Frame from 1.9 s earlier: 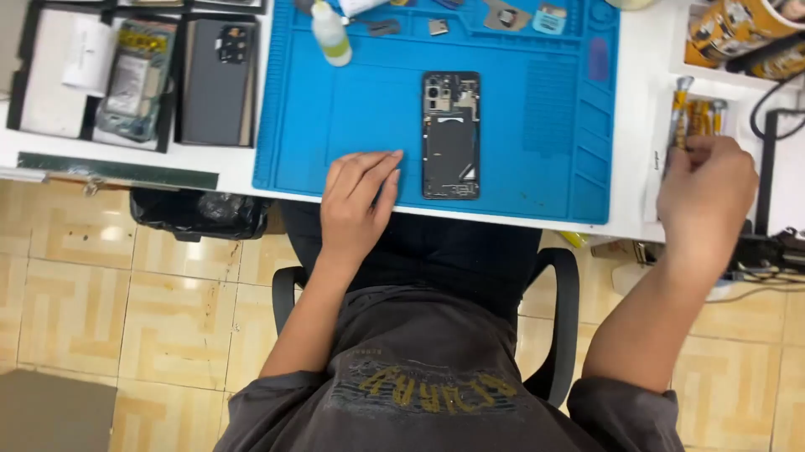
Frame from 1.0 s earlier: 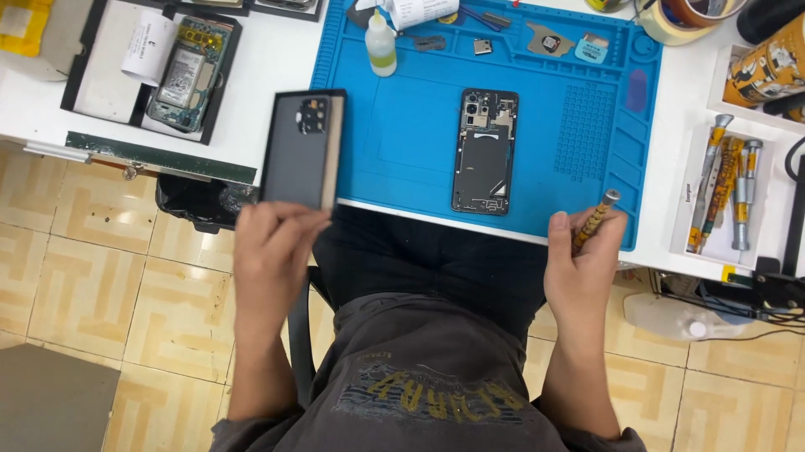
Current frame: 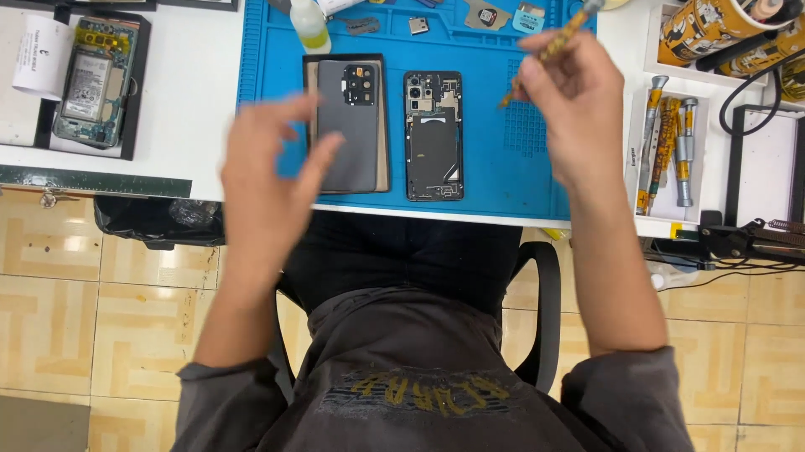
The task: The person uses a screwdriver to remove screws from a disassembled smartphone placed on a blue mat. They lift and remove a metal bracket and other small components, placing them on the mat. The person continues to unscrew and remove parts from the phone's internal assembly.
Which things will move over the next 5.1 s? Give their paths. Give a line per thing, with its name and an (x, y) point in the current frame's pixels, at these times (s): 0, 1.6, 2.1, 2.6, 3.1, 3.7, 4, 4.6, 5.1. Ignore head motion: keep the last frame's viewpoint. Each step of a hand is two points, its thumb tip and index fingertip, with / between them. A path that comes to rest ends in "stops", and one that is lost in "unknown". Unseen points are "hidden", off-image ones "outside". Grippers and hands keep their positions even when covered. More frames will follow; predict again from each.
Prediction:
yellow patterned screwdriver: (551, 51) (529, 17) (484, 38) (475, 46) (525, 43) (516, 157) (513, 158) (497, 48) (488, 58)
left hand: (344, 139)/(317, 98) outside unknown
right hand: (522, 66)/(522, 49) (514, 27)/outside (465, 55)/outside (459, 61)/outside (506, 52)/outside (493, 164)/(569, 117) (486, 169)/(547, 118) (480, 62)/(520, 3) (468, 76)/(501, 24)

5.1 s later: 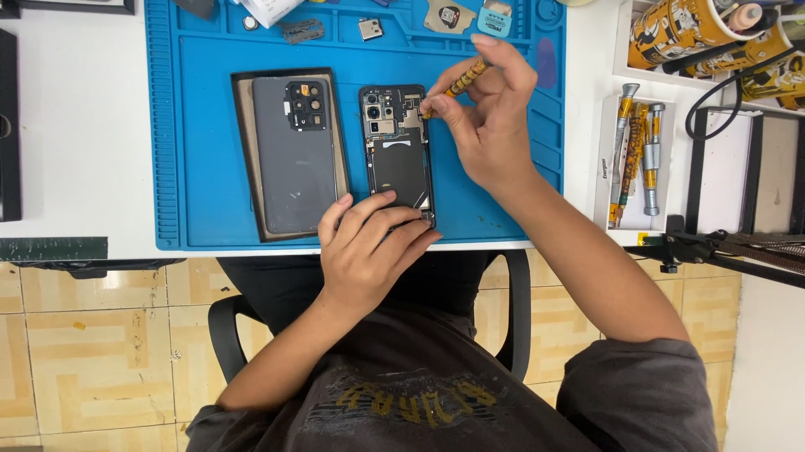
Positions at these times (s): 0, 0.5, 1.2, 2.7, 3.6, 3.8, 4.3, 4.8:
yellow patterned screwdriver: (458, 84) (450, 91) (446, 97) (463, 96) (453, 102) (453, 110) (451, 103) (452, 102)
left hand: (438, 227)/(424, 225) (387, 406)/(350, 384) (397, 143)/(395, 142) (416, 119)/(411, 121) (431, 71)/(453, 20) (435, 77)/(468, 14) (417, 57)/(423, 45) (422, 79)/(420, 78)
right hand: (435, 100)/(473, 50) (433, 108)/(456, 61) (434, 105)/(446, 64) (449, 108)/(463, 67) (469, 106)/(463, 67) (465, 113)/(461, 74) (444, 110)/(459, 71) (438, 119)/(462, 70)

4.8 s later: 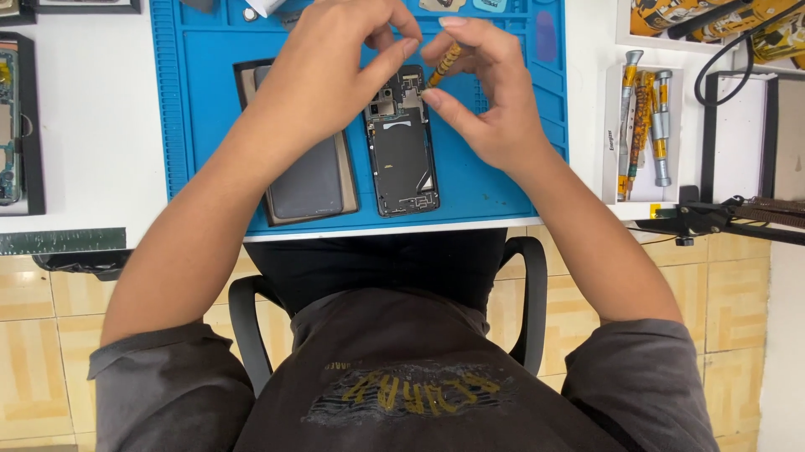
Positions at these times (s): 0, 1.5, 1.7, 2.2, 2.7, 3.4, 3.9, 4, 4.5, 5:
yellow patterned screwdriver: (443, 67) (461, 105) (460, 107) (462, 100) (455, 104) (455, 107) (450, 108) (449, 110) (446, 113) (441, 114)
black charging coil sheet: (402, 156) (402, 156) (402, 156) (402, 156) (402, 156) (396, 194) (415, 228) (416, 232) (410, 233) (408, 235)
left hand: (412, 48)/(411, 47) (332, 99)/(329, 110) (370, 96)/(378, 94) (411, 125)/(409, 100) (418, 124)/(412, 117) (411, 198)/(425, 187) (400, 223)/(417, 211) (409, 224)/(417, 219) (405, 231)/(405, 235) (401, 234)/(398, 240)
right hand: (431, 88)/(449, 30) (425, 115)/(428, 94) (424, 115)/(425, 97) (425, 113)/(423, 108) (422, 107)/(427, 92) (415, 134)/(423, 86) (410, 161)/(419, 64) (408, 165)/(416, 62) (407, 166)/(411, 63) (409, 168)/(415, 73)

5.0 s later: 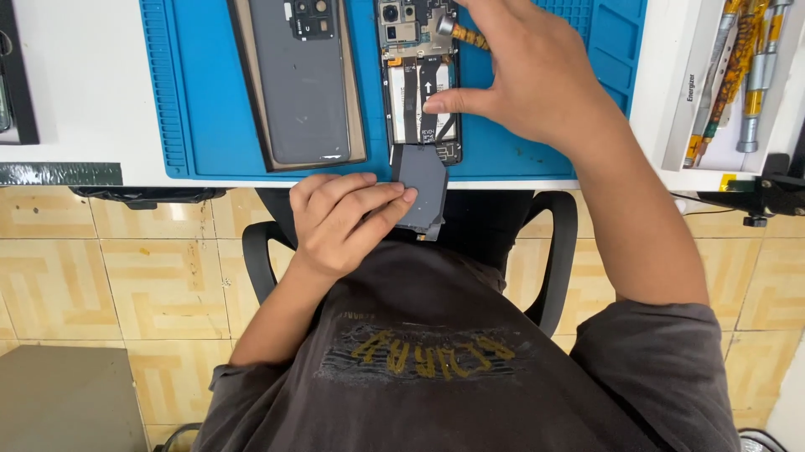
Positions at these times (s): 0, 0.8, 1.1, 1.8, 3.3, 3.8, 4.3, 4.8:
yellow patterned screwdriver: (475, 39) (474, 34) (476, 37) outside outside outside outside (442, 26)
black charging coil sheet: (421, 190) (300, 165) (287, 107) stops
left hand: (412, 189)/(408, 196) (304, 176)/(288, 164) (267, 119)/(262, 98) (211, 62)/(220, 92) (387, 113)/outside (399, 116)/outside (401, 119)/outside (403, 118)/outside
right hand: (430, 108)/outside (431, 103)/outside (431, 107)/outside outside outside outside (445, 13)/outside (428, 52)/outside

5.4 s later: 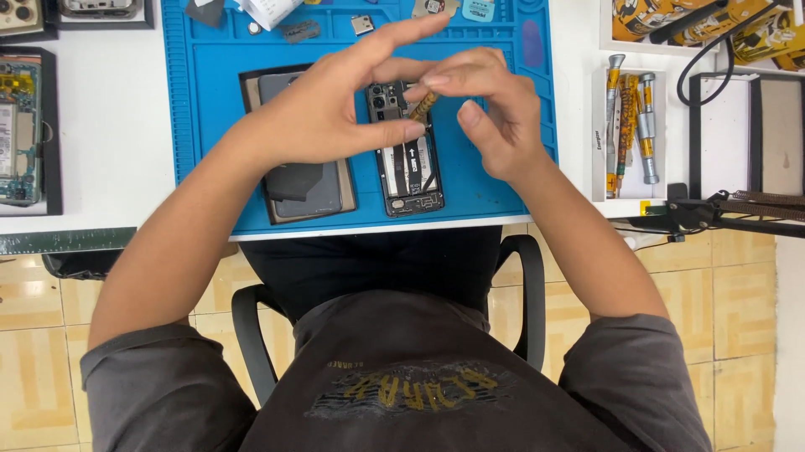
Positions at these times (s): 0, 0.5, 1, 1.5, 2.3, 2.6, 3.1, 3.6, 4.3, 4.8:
yellow patterned screwdriver: (423, 108) (419, 112) (409, 122) (415, 120) (454, 68) (466, 63) (456, 69) (450, 79) (481, 55) (463, 27)
opened smartphone: (406, 147) (406, 147) (406, 147) (406, 147) (406, 147) (406, 147) (406, 147) (406, 147) (407, 146) (391, 119)
left hand: (418, 129)/(439, 22) (377, 84)/(426, 5) (370, 70)/outside (368, 72)/(417, 30) (408, 113)/(399, 96) (407, 143)/(392, 132) (323, 167)/(333, 156) (342, 109)/(336, 103) (425, 211)/(384, 199) (405, 186)/(364, 166)
right hand: (465, 107)/(432, 87) (451, 119)/(424, 87) (430, 127)/(418, 92) (418, 127)/(415, 100) (437, 91)/(488, 18) (444, 89)/(501, 13) (439, 90)/(475, 17) (438, 95)/(467, 27) (461, 64)/outside (444, 29)/outside

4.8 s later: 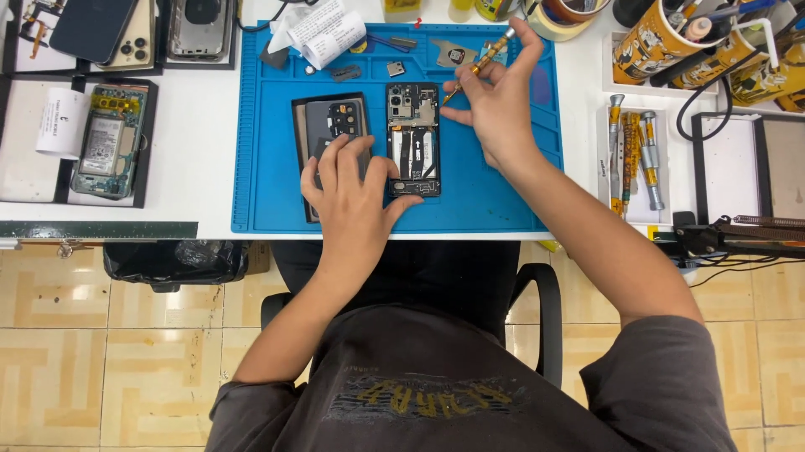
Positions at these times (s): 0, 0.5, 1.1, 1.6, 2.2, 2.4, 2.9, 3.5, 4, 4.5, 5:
yellow patterned screwdriver: (477, 68) (460, 81) (446, 94) (438, 94) (438, 91) (439, 93) (436, 89) (439, 85) (443, 83) (464, 62) (409, 99)
curled white paper receipt: (327, 31) (324, 29) (321, 25) (305, 38) stops
right hand: (461, 69)/(506, 24) (443, 92)/(477, 37) (431, 111)/(454, 72) (439, 109)/(441, 74) (440, 102)/(438, 66) (442, 100)/(440, 64) (427, 111)/(436, 63) (432, 103)/(442, 49) (431, 108)/(449, 39) (446, 84)/(497, 14) (402, 113)/(424, 63)

